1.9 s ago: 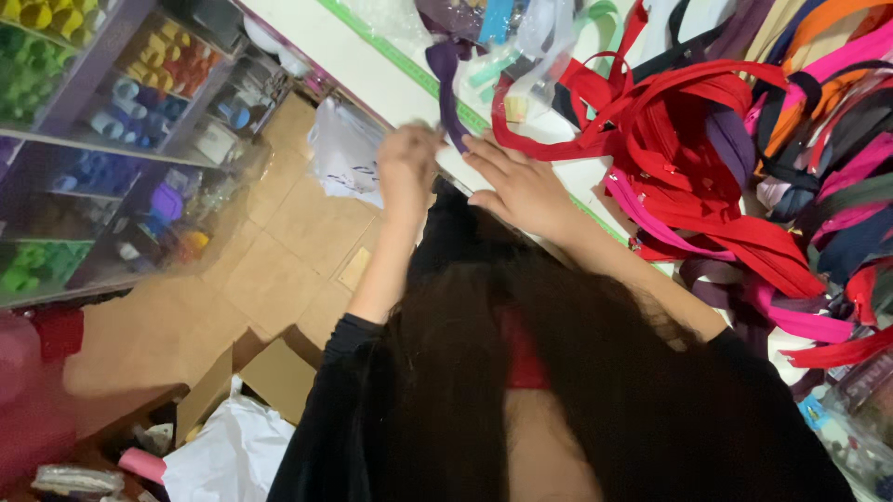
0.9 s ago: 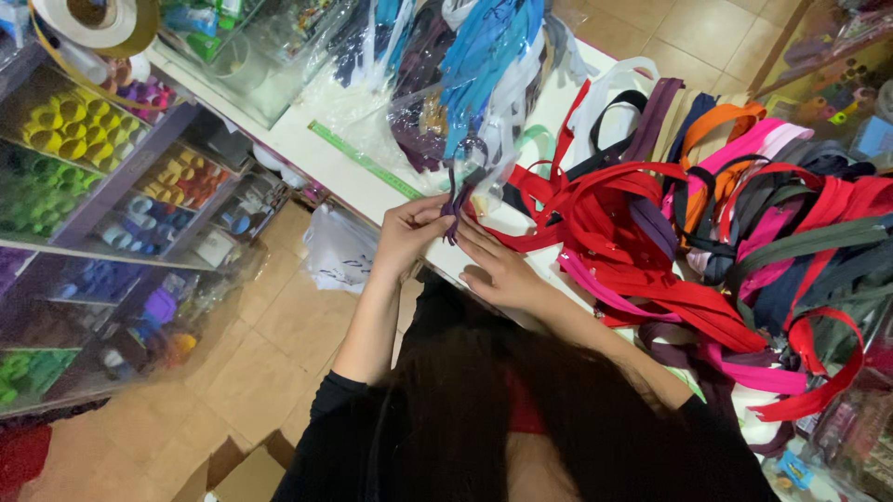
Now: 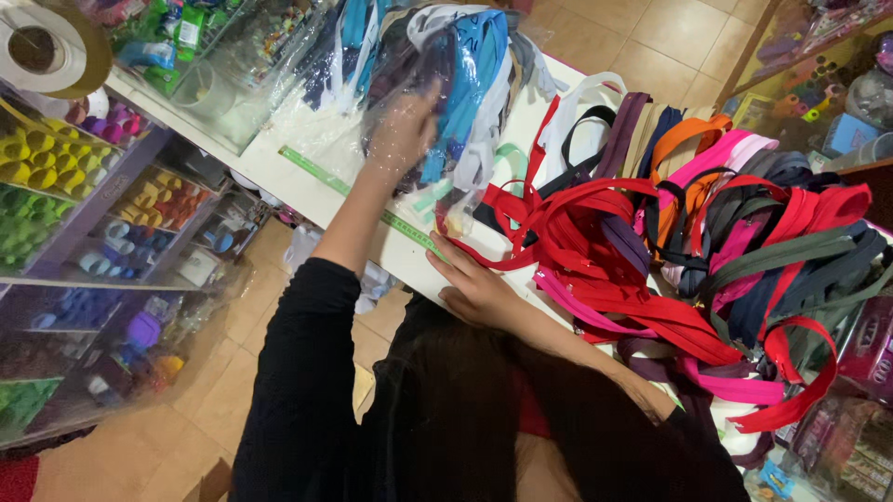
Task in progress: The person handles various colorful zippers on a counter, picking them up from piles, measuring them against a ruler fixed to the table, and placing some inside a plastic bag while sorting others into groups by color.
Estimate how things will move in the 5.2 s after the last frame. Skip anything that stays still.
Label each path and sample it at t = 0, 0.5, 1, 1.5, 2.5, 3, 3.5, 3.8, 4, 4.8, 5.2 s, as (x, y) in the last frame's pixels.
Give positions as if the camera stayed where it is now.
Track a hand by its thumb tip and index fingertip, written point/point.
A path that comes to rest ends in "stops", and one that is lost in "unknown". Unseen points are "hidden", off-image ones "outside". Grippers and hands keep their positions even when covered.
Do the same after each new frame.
dark purple zipper: (430, 77) (396, 58) (401, 80) (413, 66) hidden hidden hidden hidden hidden hidden hidden
dark purple zipper: (625, 241) (625, 241) (625, 241) (620, 228) (490, 252) (374, 267) (362, 219) (364, 208) (360, 214) (352, 225) (364, 251)
left hand: (426, 111)/(435, 75) (395, 84)/(383, 65) (408, 153)/(387, 113) (526, 261)/(542, 257) (414, 275)/(411, 251) (325, 239)/(320, 241) (294, 187)/(294, 204) (301, 169)/(285, 182) (288, 164)/(283, 171) unknown
right hand: (443, 287)/(427, 253) (446, 289)/(428, 254) (532, 277)/(526, 258) (627, 253)/(630, 238) (550, 244)/(589, 211) (412, 301)/(422, 278) (440, 305)/(436, 281) (432, 312)/(433, 272) (432, 308)/(424, 275) (429, 315)/(416, 279) (430, 308)/(417, 276)

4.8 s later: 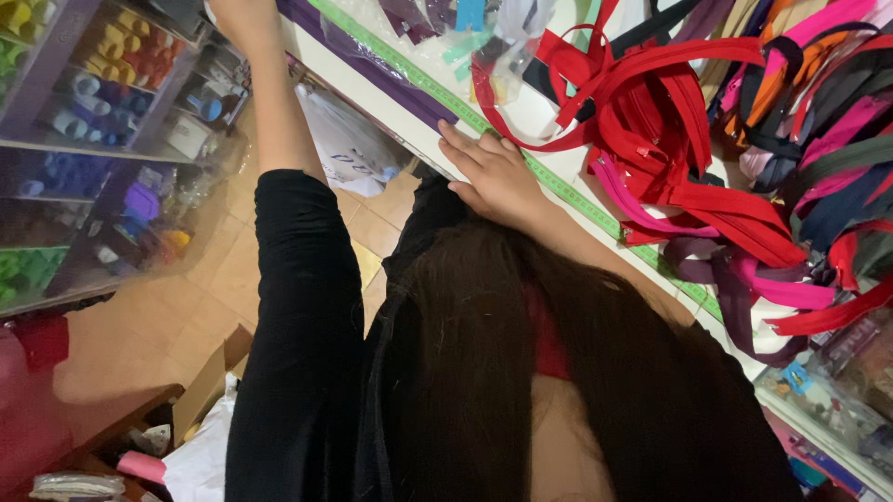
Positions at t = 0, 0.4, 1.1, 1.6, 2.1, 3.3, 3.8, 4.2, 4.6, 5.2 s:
dark purple zipper: (366, 64) (378, 107) (455, 175) (457, 175) (450, 95) outside outside hidden hidden hidden
plum zipper bunch: (702, 20) (702, 20) (702, 20) (702, 20) (702, 20) (702, 20) (702, 20) (702, 20) outside (524, 72)
right hand: (453, 189)/(440, 145) (454, 182)/(440, 142) (458, 164)/(453, 117) (456, 168)/(459, 148) (470, 156)/(482, 160) (477, 153)/(464, 136) (664, 39)/(665, 22) (651, 37)/(662, 23) (690, 3)/outside (535, 132)/(538, 121)

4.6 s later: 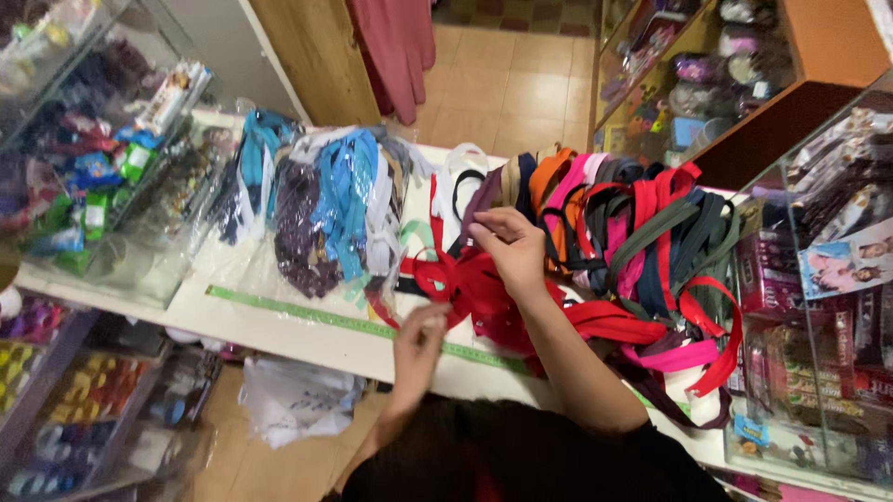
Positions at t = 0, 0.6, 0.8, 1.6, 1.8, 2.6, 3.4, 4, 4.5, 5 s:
plum zipper bunch: (481, 202) (399, 295) (404, 300) (469, 215) hidden hidden (470, 191) stops
red zipper bunch: (614, 322) (614, 322) (614, 322) (614, 322) (614, 322) (614, 322) (614, 322) (614, 322) (614, 322) (633, 325)
bright pink zipper bunch: (568, 184) (568, 184) (568, 184) hidden hidden hidden (575, 189) (568, 190) (575, 213) (575, 213)
left hand: (441, 322)/(449, 309) (400, 306)/(415, 298) (409, 312)/(421, 301) (479, 224)/(462, 228) (483, 205)/(474, 214) (517, 362)/(516, 339) (538, 249)/(528, 234) (514, 228)/(507, 224) (600, 298)/(596, 292) (617, 332)/(619, 311)
right hand: (472, 227)/(477, 215) (428, 327)/(425, 320) (441, 290)/(435, 271) (569, 314)/(564, 307) (612, 344)/(605, 339) (610, 322)/(601, 316) (562, 274)/(560, 266) (578, 277)/(577, 269) (649, 312)/(650, 309) (692, 330)/(687, 328)

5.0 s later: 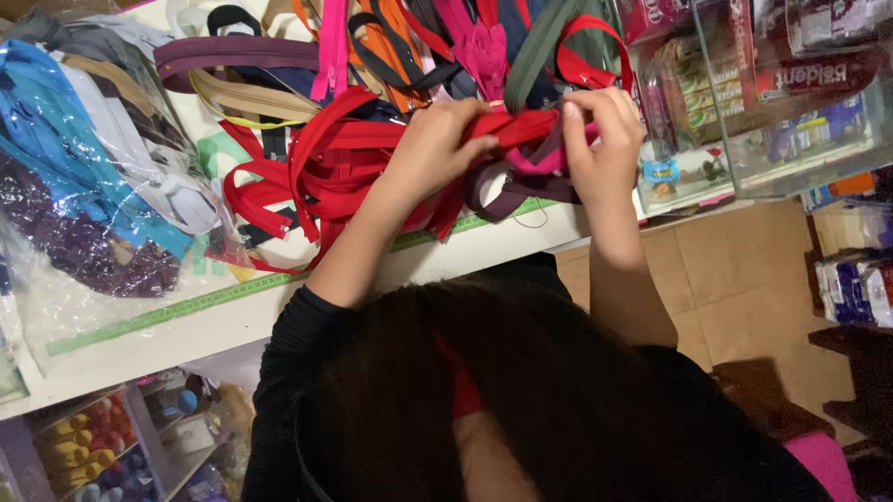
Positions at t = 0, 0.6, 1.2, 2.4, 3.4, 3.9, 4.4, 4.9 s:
red zipper bunch: (509, 128) (299, 21) (199, 74) stops
magenta zipper bundle: (481, 56) (468, 137) (398, 114) (434, 156) (442, 163) (453, 179) (451, 190) (446, 194)
folded paper label: hidden (427, 120) (419, 104) (433, 124) (444, 151) (457, 175) (454, 185) (451, 189)
rubber band: hidden hidden hidden (436, 133) (478, 109) (482, 129) (468, 136) (447, 143)
left hand: (497, 144)/(491, 115) (264, 29)/(272, 12) (399, 137)/(397, 151) (421, 151)/(423, 140) (377, 163)/(413, 145) (401, 156)/(430, 156) (429, 168)/(435, 161) (411, 175)/(428, 162)
right hand: (571, 104)/(565, 103) (514, 132)/(511, 130) (450, 130)/(447, 124) (455, 133)/(455, 141) (490, 65)/(465, 71) (494, 103)/(517, 135) (491, 104)/(495, 127) (456, 105)/(458, 127)

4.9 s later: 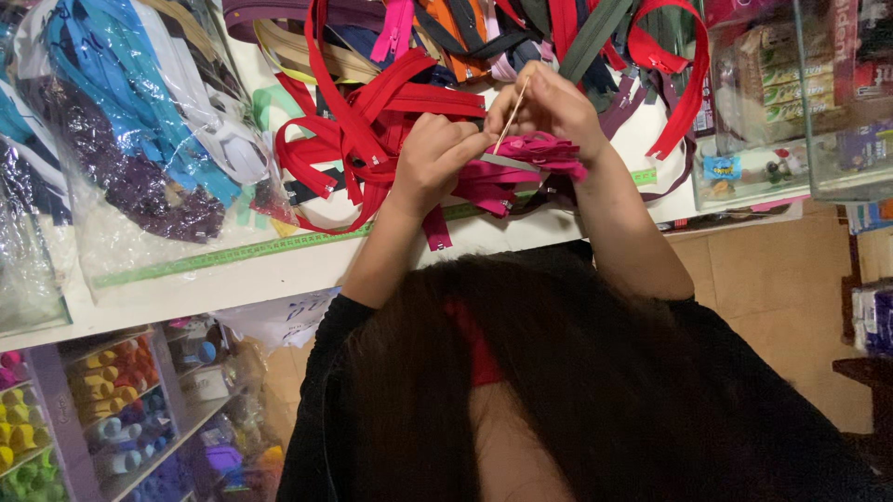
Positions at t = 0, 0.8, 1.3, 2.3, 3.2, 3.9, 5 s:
magenta zipper bundle: (505, 167) (507, 167) (504, 161) (486, 134) (482, 129) (468, 125) (444, 153)
folded paper label: (511, 163) (514, 161) (512, 155) (470, 110) (484, 106) (451, 93) (423, 95)
rubber band: (511, 116) (516, 124) (547, 122) hidden (529, 74) (550, 90) hidden
left hand: (471, 145)/(489, 134) (469, 142)/(494, 138) (472, 140)/(490, 136) (433, 124)/(455, 97) (425, 124)/(454, 101) (424, 103)/(433, 90) (420, 123)/(418, 104)
right hand: (527, 76)/(524, 100) (566, 45)/(538, 90) (565, 57)/(548, 107) (516, 138)/(478, 101) (629, 52)/(609, 80) (553, 97)/(602, 111) (439, 111)/(429, 106)

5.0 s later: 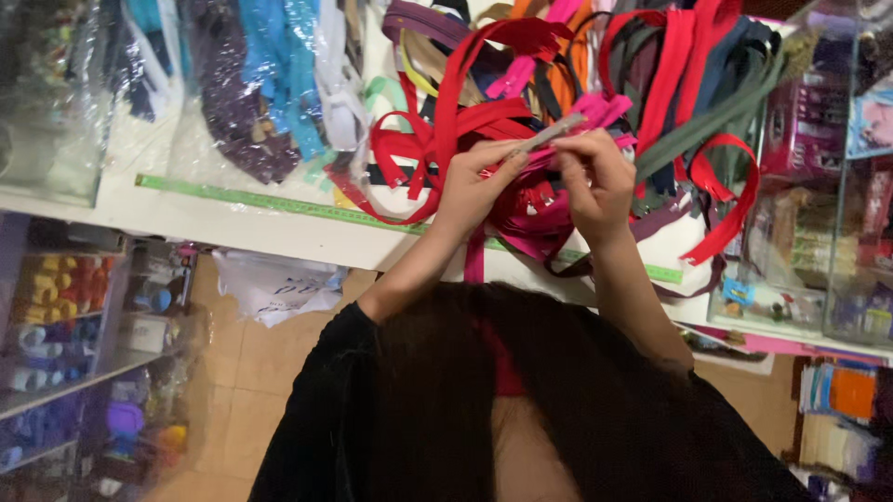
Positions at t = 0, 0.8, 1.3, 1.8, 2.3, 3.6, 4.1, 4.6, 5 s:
magenta zipper bundle: (537, 188) (527, 192) (540, 173) (532, 177) (540, 165) stops
folded paper label: (544, 135) (397, 51) hidden hidden hidden hidden hidden hidden hidden
single magenta zipper: (476, 254) (476, 254) (486, 242) (474, 139) (304, 227) (223, 225) (259, 221) (272, 212) (337, 228)
left hand: (526, 157)/(531, 142) (380, 71)/(383, 51) (530, 137)/(530, 129) (449, 93)/(433, 68) (256, 213)/(279, 227) unknown
right hand: (557, 152)/(551, 145) (520, 141)/(526, 151) (549, 167)/(552, 142) (545, 164)/(551, 141) (391, 244)/(373, 199) (360, 296)/(337, 260) (355, 286)/(340, 247) (354, 273)/(341, 234) (354, 260)/(359, 253)

